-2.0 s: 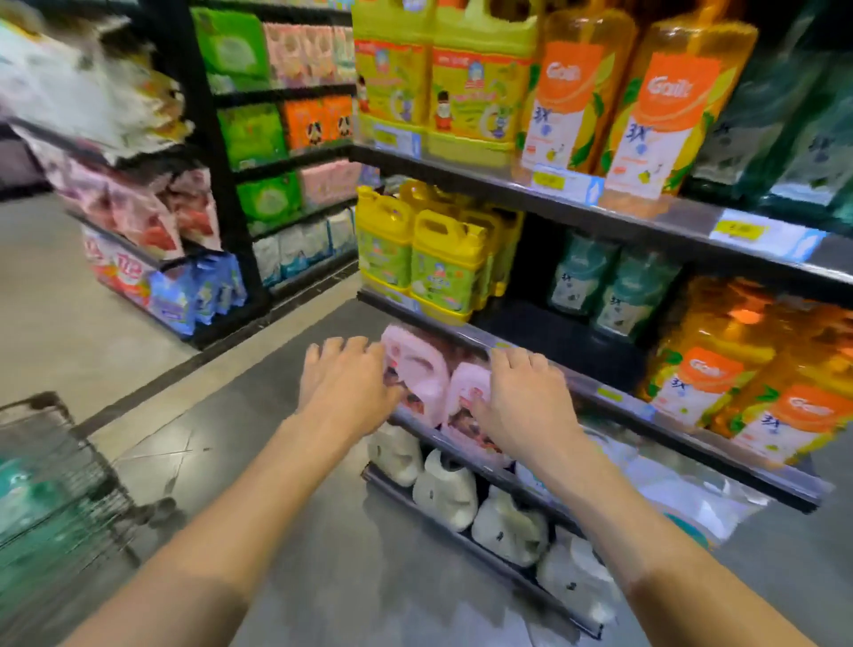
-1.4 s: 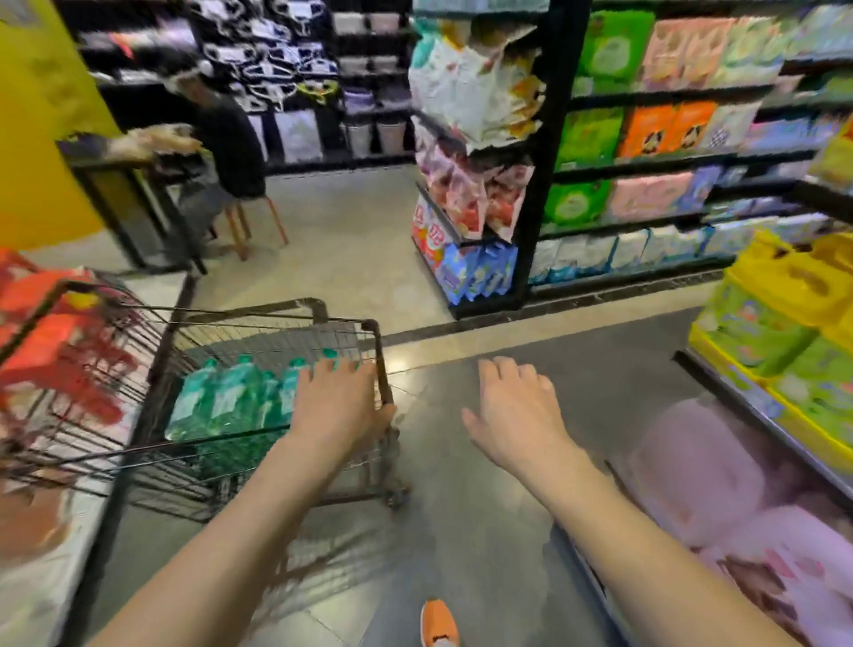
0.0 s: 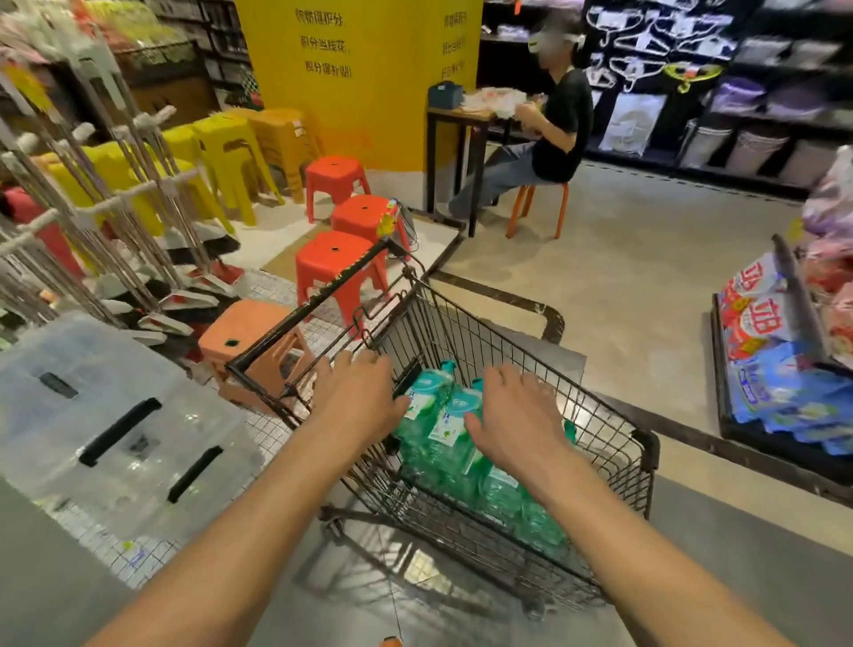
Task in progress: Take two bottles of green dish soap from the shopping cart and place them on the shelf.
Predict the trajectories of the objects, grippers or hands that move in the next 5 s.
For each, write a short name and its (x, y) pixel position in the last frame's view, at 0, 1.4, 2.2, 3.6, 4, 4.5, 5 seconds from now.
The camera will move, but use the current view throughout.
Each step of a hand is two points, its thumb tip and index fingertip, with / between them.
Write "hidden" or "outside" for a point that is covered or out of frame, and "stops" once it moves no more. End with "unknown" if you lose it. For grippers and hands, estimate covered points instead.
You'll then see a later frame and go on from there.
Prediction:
green dish soap pump bottle: (424, 404) (425, 393) (436, 405) (612, 262) outside hidden hidden
green dish soap pump bottle: (456, 427) (457, 422) (482, 435) (737, 386) hidden hidden hidden
left hand: (412, 394)/(388, 359) (431, 395)/(406, 390) (451, 411)/(418, 407) (583, 312)/(614, 259) outside unknown
right hand: (469, 410)/(487, 381) (445, 404)/(492, 404) (468, 409)/(496, 427) (633, 363)/outside unknown

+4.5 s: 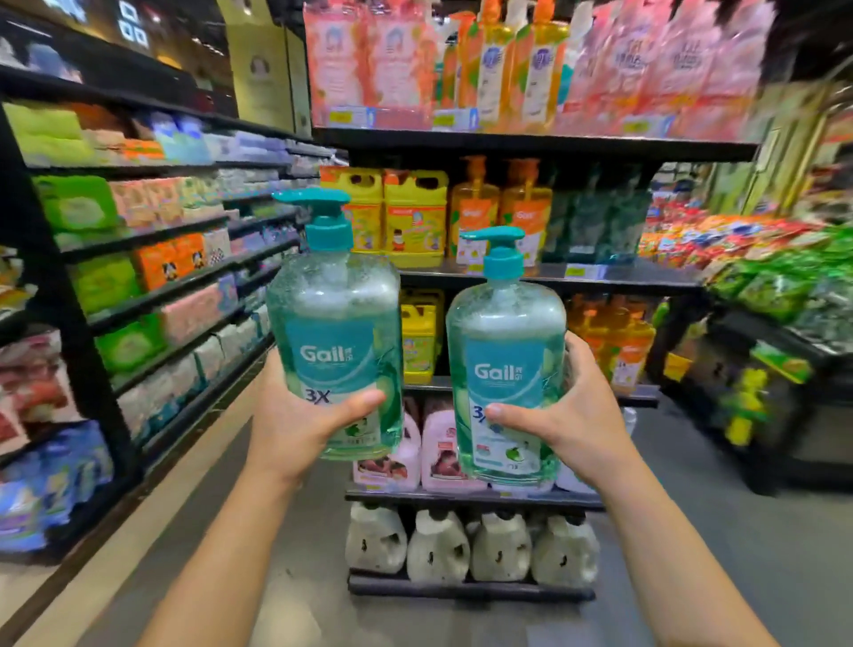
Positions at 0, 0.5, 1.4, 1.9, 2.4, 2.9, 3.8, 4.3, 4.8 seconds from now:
green dish soap pump bottle: (337, 350) (482, 292) (567, 209) (586, 206) (585, 224) (587, 224) (566, 215) stops
green dish soap pump bottle: (505, 374) (601, 333) (678, 237) (657, 216) (623, 235) (622, 237) (588, 233) stops
left hand: (380, 398)/(327, 342) (509, 331)/(468, 285) (587, 244)/(558, 212) (617, 237)/(578, 208) (609, 247)/(580, 227) (603, 237)/(572, 203) (585, 217)/(569, 196) (586, 219)/(569, 200) (596, 237)/(573, 219)
right hand: (487, 415)/(533, 327) (580, 347)/(622, 298) (648, 249)/(687, 219) (654, 236)/(679, 201) (637, 246)/(653, 211) (636, 237)/(645, 210) (599, 231)/(621, 211) (598, 232)/(617, 221) (611, 245)/(621, 226)

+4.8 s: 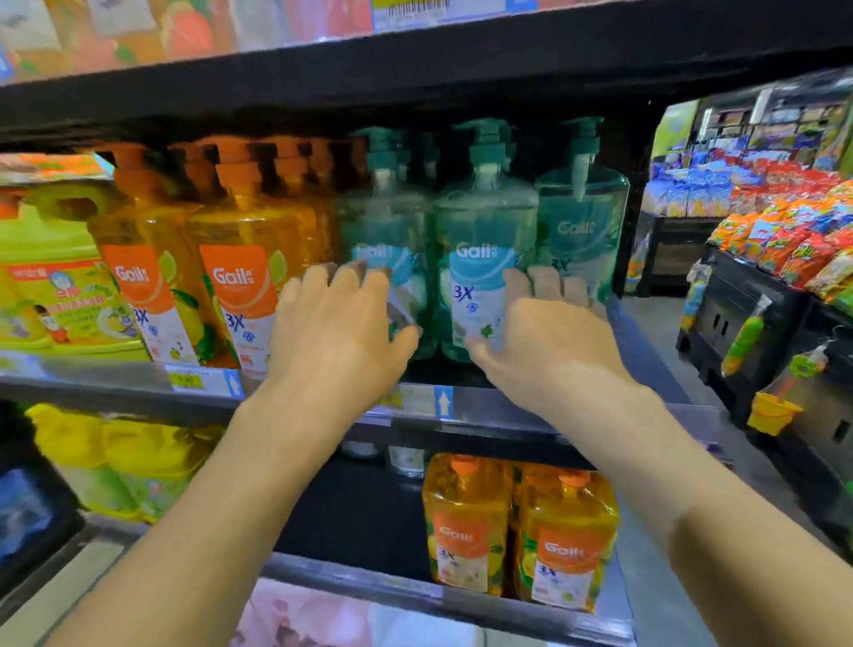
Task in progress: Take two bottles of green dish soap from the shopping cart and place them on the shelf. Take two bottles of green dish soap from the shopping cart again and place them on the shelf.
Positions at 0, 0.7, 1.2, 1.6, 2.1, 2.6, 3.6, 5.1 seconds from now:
left hand: (418, 318)/(374, 270) outside unknown
right hand: (467, 333)/(513, 277) outside unknown

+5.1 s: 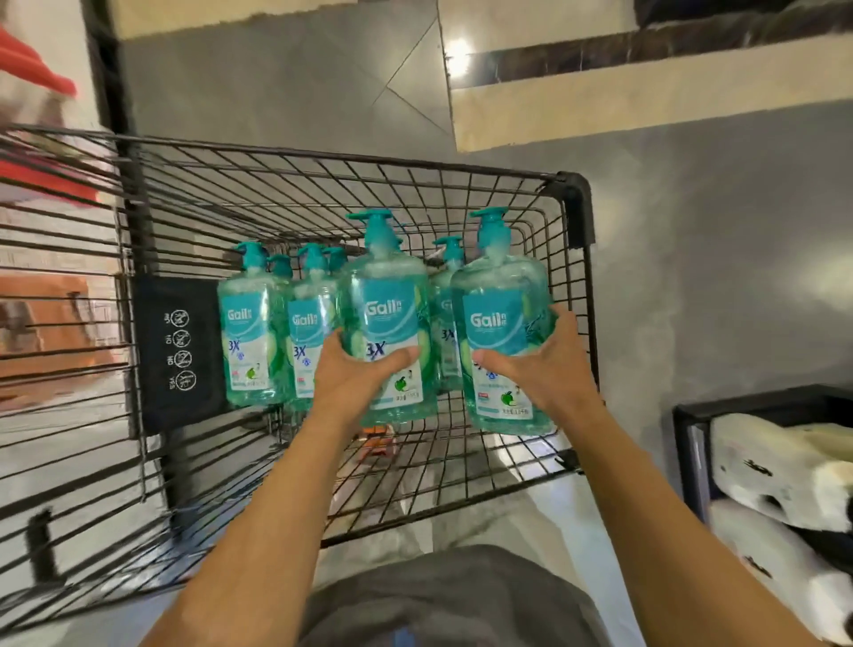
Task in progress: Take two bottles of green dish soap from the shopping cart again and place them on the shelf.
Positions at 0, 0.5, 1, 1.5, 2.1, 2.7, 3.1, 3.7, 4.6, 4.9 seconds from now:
green dish soap pump bottle: (388, 331) (326, 413) hidden hidden hidden hidden hidden hidden hidden hidden
green dish soap pump bottle: (505, 336) (710, 562) hidden hidden hidden hidden hidden hidden hidden hidden
left hand: (424, 344)/(341, 321) outside/(240, 331) unknown
right hand: (465, 358)/(518, 316) outside unknown

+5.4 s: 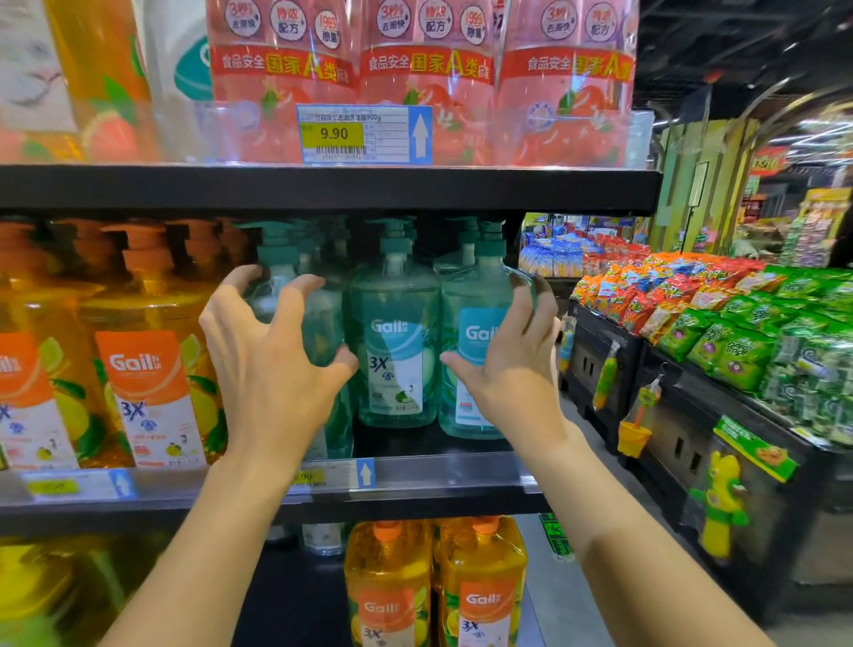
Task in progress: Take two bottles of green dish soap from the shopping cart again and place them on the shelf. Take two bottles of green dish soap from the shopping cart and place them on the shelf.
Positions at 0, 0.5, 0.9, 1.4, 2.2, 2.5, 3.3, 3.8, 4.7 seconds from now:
green dish soap pump bottle: (296, 358) (288, 358) (280, 352) (284, 374) stops
left hand: (346, 345)/(311, 289) (337, 348)/(303, 284) (311, 402)/(273, 328) (220, 582)/(182, 515) unknown
right hand: (446, 349)/(519, 287) (446, 340)/(510, 293) (415, 378)/(473, 316) (290, 585)/(346, 489) unknown

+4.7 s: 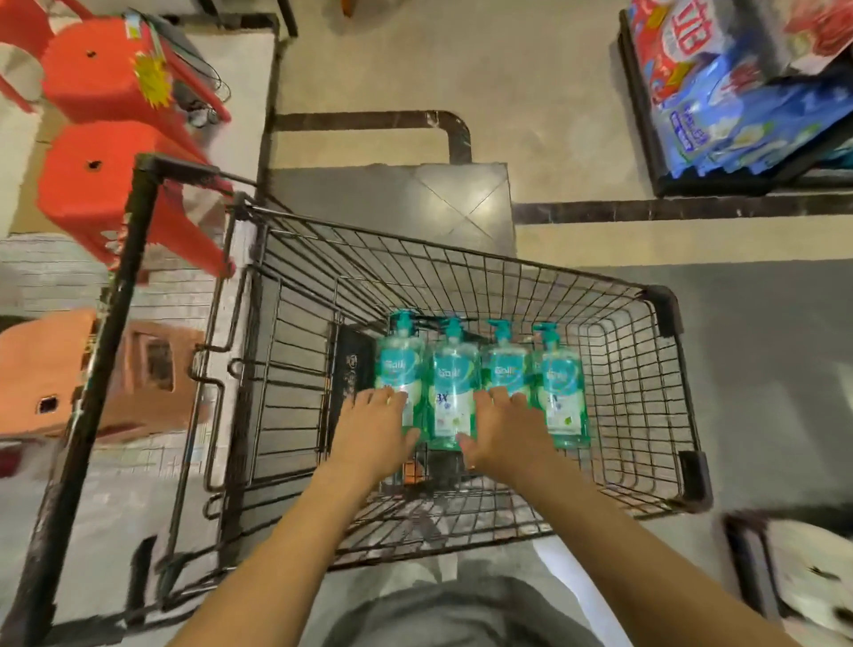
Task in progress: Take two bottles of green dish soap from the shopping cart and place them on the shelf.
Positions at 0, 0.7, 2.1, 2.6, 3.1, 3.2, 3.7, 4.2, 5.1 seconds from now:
green dish soap pump bottle: (400, 378) (400, 378) (455, 386) (656, 433) hidden hidden hidden hidden hidden
green dish soap pump bottle: (453, 387) (453, 387) (555, 397) outside hidden hidden hidden hidden hidden
left hand: (419, 422)/(402, 387) (407, 392)/(371, 399) (475, 419)/(439, 389) (654, 603)/(641, 445) unknown
right hand: (457, 431)/(479, 398) (442, 401)/(478, 381) (538, 402)/(566, 383) (826, 643)/outside unknown

